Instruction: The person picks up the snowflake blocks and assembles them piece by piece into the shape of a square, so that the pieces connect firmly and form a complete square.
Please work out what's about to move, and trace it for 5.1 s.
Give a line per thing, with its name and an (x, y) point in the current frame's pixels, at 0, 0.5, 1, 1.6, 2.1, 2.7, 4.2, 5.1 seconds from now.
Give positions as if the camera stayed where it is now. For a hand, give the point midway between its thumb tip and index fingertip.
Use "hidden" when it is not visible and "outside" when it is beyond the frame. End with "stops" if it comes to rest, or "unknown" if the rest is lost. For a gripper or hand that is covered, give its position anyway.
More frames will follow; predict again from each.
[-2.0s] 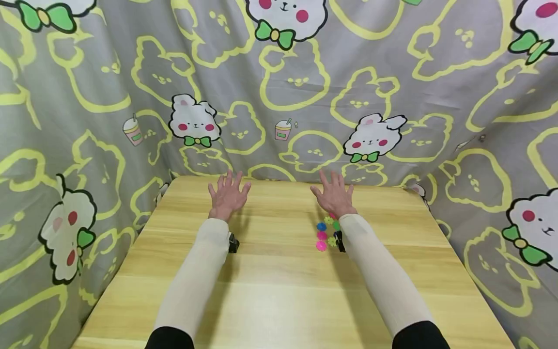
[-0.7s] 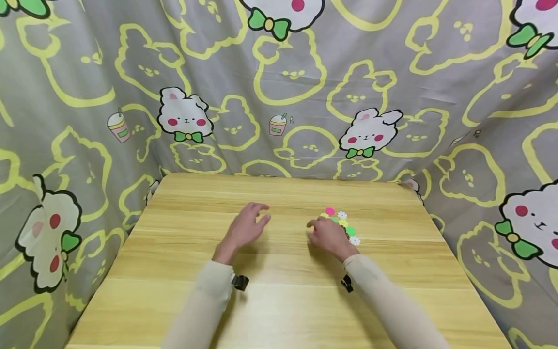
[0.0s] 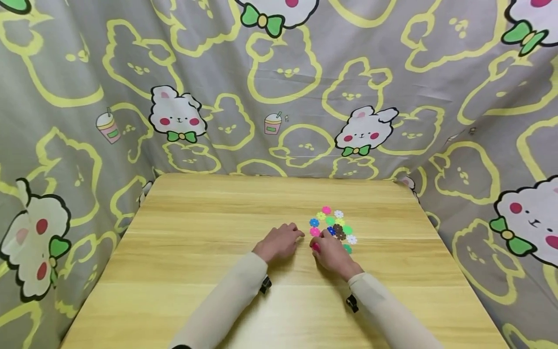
pink snowflake block: (315, 246) (325, 251) (325, 243) (310, 228) (295, 224) (288, 225) (285, 228) (279, 222)
pink snowflake block: (315, 232) (315, 233) (304, 240) (281, 220) (274, 223) (275, 225) (277, 229) (268, 223)
left hand: (301, 239) (309, 239) (304, 240) (280, 219) (274, 221) (273, 224) (277, 229) (268, 222)
right hand: (313, 252) (323, 257) (323, 248) (309, 232) (295, 228) (288, 228) (286, 231) (317, 217)

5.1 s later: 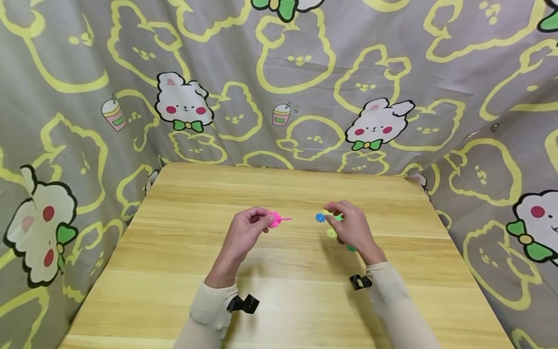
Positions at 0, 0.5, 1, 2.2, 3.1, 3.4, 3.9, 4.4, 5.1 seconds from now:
yellow snowflake block: (331, 233) (331, 233) (330, 231) (303, 221) (303, 222) (302, 222) (301, 223) (301, 224) (296, 225)
left hand: (274, 218) (276, 219) (277, 219) (278, 218) (283, 221) (284, 222) (284, 223) (284, 223) (296, 224)
right hand: (325, 214) (327, 223) (334, 233) (305, 218) (303, 220) (302, 221) (300, 222) stops

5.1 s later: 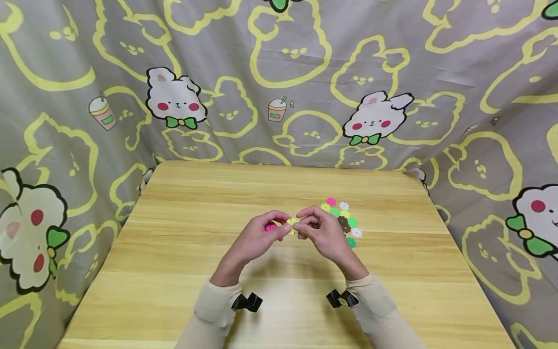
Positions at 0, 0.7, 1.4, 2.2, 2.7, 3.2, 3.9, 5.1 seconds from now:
pink snowflake block: (280, 227) (269, 220) (269, 221) (271, 223) stops
pink snowflake block: (270, 228) (260, 221) stops
yellow snowflake block: (292, 226) (280, 219) (279, 221) (281, 222) stops
dark green snowflake block: (350, 242) (350, 242) (350, 238) (349, 239) (322, 226) (302, 222) (296, 223) (290, 222)
right hand: (296, 223) (339, 227) (348, 247) (349, 244) (321, 231) (302, 228) (298, 229) (293, 227)

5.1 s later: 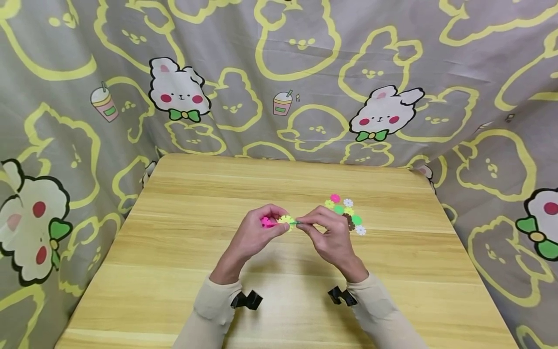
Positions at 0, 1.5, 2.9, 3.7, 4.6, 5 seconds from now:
brown snowflake block: hidden (344, 232) (317, 220) (312, 222) stops
right hand: (298, 225) (344, 235) (317, 217) (310, 216) stops

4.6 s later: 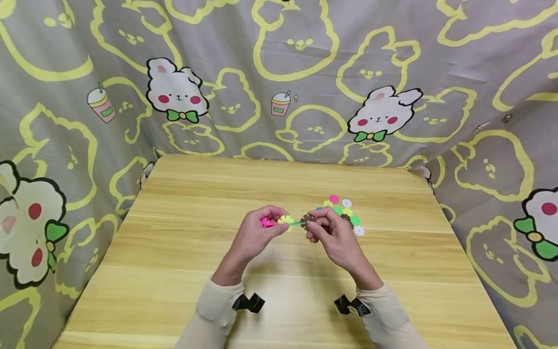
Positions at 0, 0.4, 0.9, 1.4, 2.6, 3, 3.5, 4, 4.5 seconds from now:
pink snowflake block: (276, 223) (277, 225) (276, 235) (275, 245) (264, 240) (264, 240) (265, 241) (266, 242) (269, 244)
pink snowflake block: (266, 222) (268, 225) (269, 238) (271, 252) (262, 250) (262, 250) (263, 251) (264, 252) (267, 253)
yellow snowflake block: (286, 223) (288, 224) (285, 230) (282, 235) (266, 228) (266, 229) (266, 230) (267, 231) (271, 232)
dark green snowflake block: (297, 223) (299, 223) (302, 228) (285, 223) (265, 217) (266, 217) (267, 217) (268, 218) (272, 219)
brown snowflake block: (308, 222) (309, 220) (306, 221) (291, 212) (269, 206) (269, 206) (270, 206) (271, 207) (275, 208)
brown snowflake block: hidden hidden hidden hidden (344, 219) (345, 218) (347, 214) (311, 206) (293, 210)
left hand: (289, 223) (292, 224) (302, 223) (291, 209) (267, 205) (267, 205) (269, 205) (270, 206) (274, 208)
right hand: (309, 221) (310, 218) (311, 218) (321, 208) (342, 217) (346, 219) (341, 218) (315, 209) (296, 214)

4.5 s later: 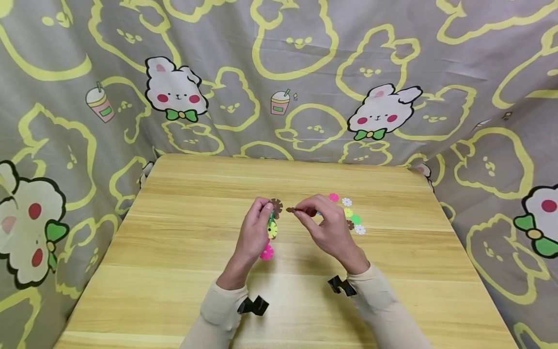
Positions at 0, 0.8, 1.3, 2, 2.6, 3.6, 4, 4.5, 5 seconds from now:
brown snowflake block: (293, 209) (289, 210) (291, 211) (283, 206) stops
dark blue snowflake block: (337, 221) (337, 221) (337, 221) (337, 221) (337, 221) (337, 221) (338, 218) (324, 203) (307, 207)
right hand: (296, 213) (290, 214) (292, 215) (306, 205) (336, 207) (338, 223) (336, 219) (324, 205) (310, 206)

